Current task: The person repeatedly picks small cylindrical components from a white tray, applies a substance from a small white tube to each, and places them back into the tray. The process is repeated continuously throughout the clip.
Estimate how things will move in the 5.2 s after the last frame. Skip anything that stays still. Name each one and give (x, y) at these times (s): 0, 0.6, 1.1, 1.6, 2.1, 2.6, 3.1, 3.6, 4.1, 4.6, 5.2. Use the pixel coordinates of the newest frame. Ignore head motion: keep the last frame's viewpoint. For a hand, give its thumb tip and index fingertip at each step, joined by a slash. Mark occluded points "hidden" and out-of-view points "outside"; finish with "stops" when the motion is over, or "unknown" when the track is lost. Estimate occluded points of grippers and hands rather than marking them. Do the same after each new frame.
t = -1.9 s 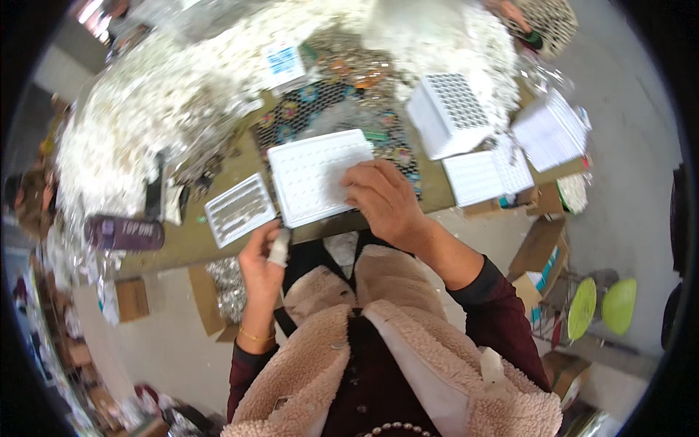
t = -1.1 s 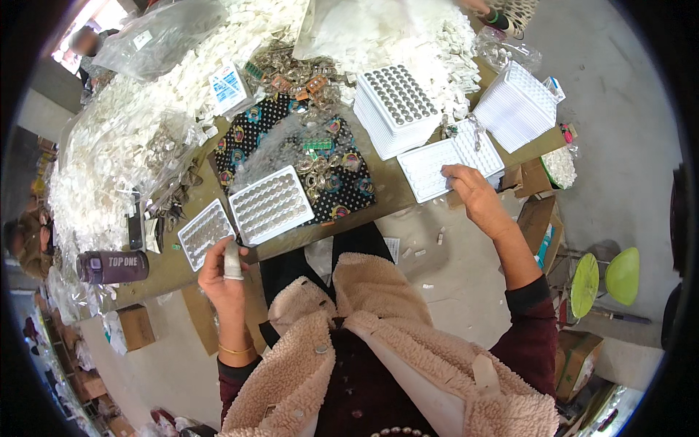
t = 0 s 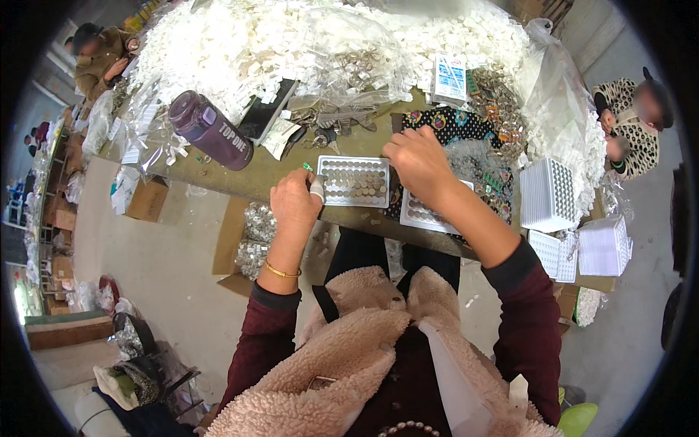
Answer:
white tray partly filled with button batteries: (353, 181) (348, 178) (349, 169) (422, 183) (438, 203) (442, 202) stops
green circuit board strip with coiled LED wires: (495, 188) (495, 188) (495, 188) (495, 188) (495, 188) (485, 190) (485, 192) (509, 181) (509, 185) (528, 188) (483, 224)
small white plastic battery case: hidden hidden hidden hidden hidden hidden hidden hidden (398, 97) (420, 108) (455, 183)
left hand: (313, 184)/(310, 182) (310, 178)/(305, 177) (311, 168)/(303, 171) (381, 177)/(370, 178) (396, 194)/(386, 193) (392, 196)/(384, 198) (396, 200)/(391, 198) (376, 143)/(379, 133) (383, 105)/(391, 97) (412, 115)/(416, 103) (436, 183)/(459, 167)
right hand: (402, 159)/(395, 161) (384, 152)/(385, 152) (385, 146)/(385, 146) (458, 163)/(459, 163) (466, 182)/(466, 182) (488, 171)/(493, 170) (490, 186)/(496, 179) (511, 180)/(519, 171) (508, 184)/(515, 175) (529, 183)/(537, 173) (471, 212)/(472, 188)

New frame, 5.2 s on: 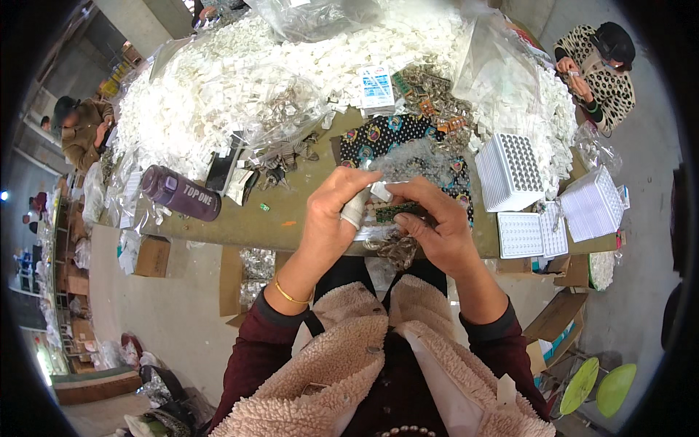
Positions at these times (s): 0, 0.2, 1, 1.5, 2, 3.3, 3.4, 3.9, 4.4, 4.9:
green circuit board strip with coiled LED wires: (398, 226) (397, 227) (402, 227) (402, 234) (403, 229) (392, 237) (393, 237) (455, 207) (459, 199) (459, 199)
small white plastic battery case: (380, 191) (373, 195) (372, 192) (381, 199) (383, 193) (368, 211) (368, 209) (353, 189) (368, 203) (372, 205)
single coiled LED wire light: hidden hidden hidden hidden hidden hidden hidden (378, 212) (400, 220) (393, 237)
left hand: (362, 197)/(378, 176) (372, 204)/(376, 174) (370, 209)/(377, 202) (378, 214)/(381, 207) (376, 207)/(381, 199) (371, 232)/(374, 222) (373, 228)/(377, 221) (359, 196)/(369, 191) (374, 213)/(382, 198) (368, 212)/(384, 202)
right hand: (400, 215)/(392, 192) (400, 216)/(393, 200) (405, 221)/(402, 204) (405, 229)/(402, 214) (404, 223)/(403, 210) (396, 229)/(395, 220) (389, 230)/(392, 219) (455, 197)/(461, 187) (393, 220)/(400, 209) (397, 224)/(404, 225)

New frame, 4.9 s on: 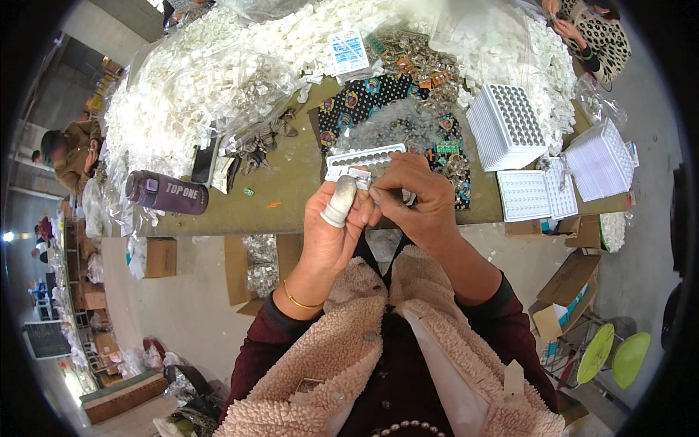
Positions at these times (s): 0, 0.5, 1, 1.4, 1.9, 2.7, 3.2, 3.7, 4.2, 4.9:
small white plastic battery case: (348, 175) (344, 187) (356, 186) (357, 207) (353, 188) (355, 187) (355, 186) (358, 184) (360, 182) (364, 178)
left hand: (344, 184)/(362, 170) (359, 196)/(363, 176) (353, 207)/(369, 186) (358, 230)/(371, 216) (352, 204)/(365, 203) (355, 203)/(366, 204) (353, 201)/(366, 202) (359, 199)/(371, 200) (360, 197)/(373, 197) (363, 196)/(377, 195)
right hand: (378, 193)/(385, 194) (378, 196)/(380, 191) (376, 213)/(372, 202) (371, 237)/(369, 221) (403, 153)/(404, 149) (405, 150)/(405, 148) (403, 155)/(397, 149) (399, 155)/(393, 147) (403, 156)/(393, 150) (387, 178)/(392, 167)

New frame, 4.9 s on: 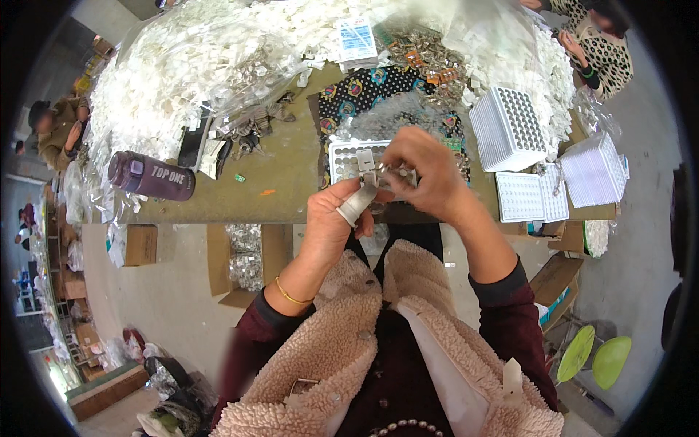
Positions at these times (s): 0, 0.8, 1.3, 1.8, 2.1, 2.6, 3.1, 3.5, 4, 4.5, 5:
small white plastic battery case: (367, 169) (369, 183) (369, 177) (370, 174) (371, 174) (382, 186) (382, 194) (368, 195) (357, 184) (357, 187) (369, 186)
single coiled LED wire light: (375, 208) (372, 215) hidden hidden hidden (387, 224) (385, 229) (376, 224) (368, 212) (363, 213) (377, 209)
left hand: (366, 188)/(379, 188) (367, 193)/(377, 197) (369, 194)/(378, 190) (371, 196)/(380, 197) (369, 191)/(381, 197) (377, 201)/(387, 203) (371, 203)/(380, 197) (355, 196)/(378, 186) (343, 187)/(362, 179) (339, 193)/(354, 184) (362, 192)/(375, 180)
right hand: (391, 172)/(398, 160) (418, 155)/(417, 148) (409, 155)/(409, 153) (380, 185)/(382, 178) (381, 188)/(384, 180) (385, 180)/(385, 179) (386, 197)/(383, 189) (373, 205)/(372, 180) (395, 166)/(395, 150) (419, 127)/(423, 123) (427, 128)/(423, 120)

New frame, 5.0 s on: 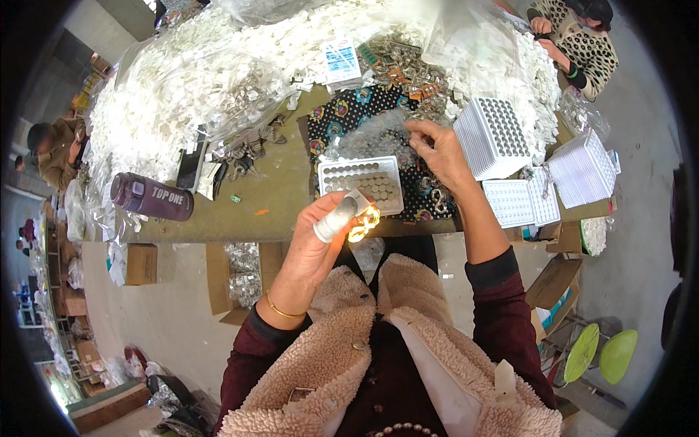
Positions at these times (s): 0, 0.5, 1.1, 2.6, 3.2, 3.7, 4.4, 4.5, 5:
green circuit board strip with coiled LED wires: (434, 186) (434, 186) (434, 186) hidden (430, 170) (439, 148) (426, 151) (427, 151) (423, 165)
single coiled LED wire light: (364, 224) (371, 222) (357, 229) (352, 232) (324, 238) (358, 229) hidden hidden hidden
left hand: (348, 209)/(361, 196) (353, 206)/(367, 194) (355, 206)/(364, 193) (342, 199)/(353, 181) (311, 185)/(323, 197) (366, 182)/(375, 170) (390, 164)/(392, 157) (389, 163)/(391, 156) (391, 168)/(403, 156)
right hand: (412, 143)/(409, 135) (403, 159)/(395, 149) (380, 202)/(373, 191) (402, 173)/(398, 166) (438, 156)/(437, 149) (447, 140)/(442, 127) (431, 150)/(439, 135) (434, 150)/(440, 133) (424, 167)/(426, 146)

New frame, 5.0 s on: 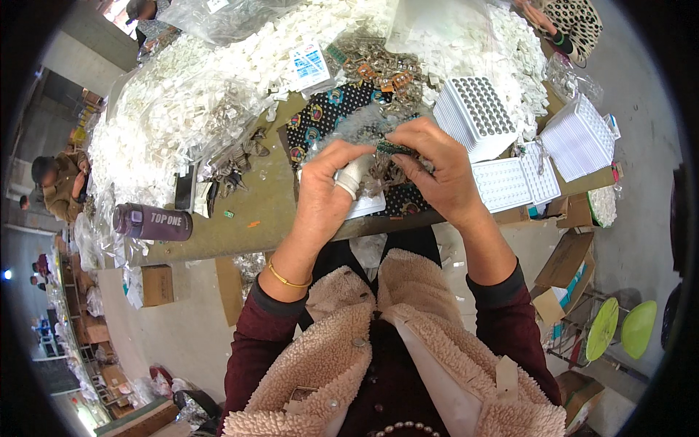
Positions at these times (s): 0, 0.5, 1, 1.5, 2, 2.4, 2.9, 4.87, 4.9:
green circuit board strip with coiled LED wires: (393, 158) (403, 150) (438, 132) (414, 164) (413, 161) (413, 185) (382, 183) (398, 213) (395, 214)
left hand: (363, 166)/(374, 153) (363, 163)/(367, 152) (349, 159)/(350, 152) (361, 162)/(364, 154) (361, 160)/(363, 154) (359, 163)/(363, 160) (356, 166)/(358, 162) (184, 171)/(179, 166) (186, 172)/(180, 167)
right hand: (397, 161)/(393, 139) (409, 149)/(410, 130) (440, 128)/(441, 118) (408, 164)/(404, 149) (419, 146)/(414, 141) (407, 154)/(399, 151) (379, 173)/(373, 156) (395, 191)/(395, 180) (393, 193)/(394, 182)

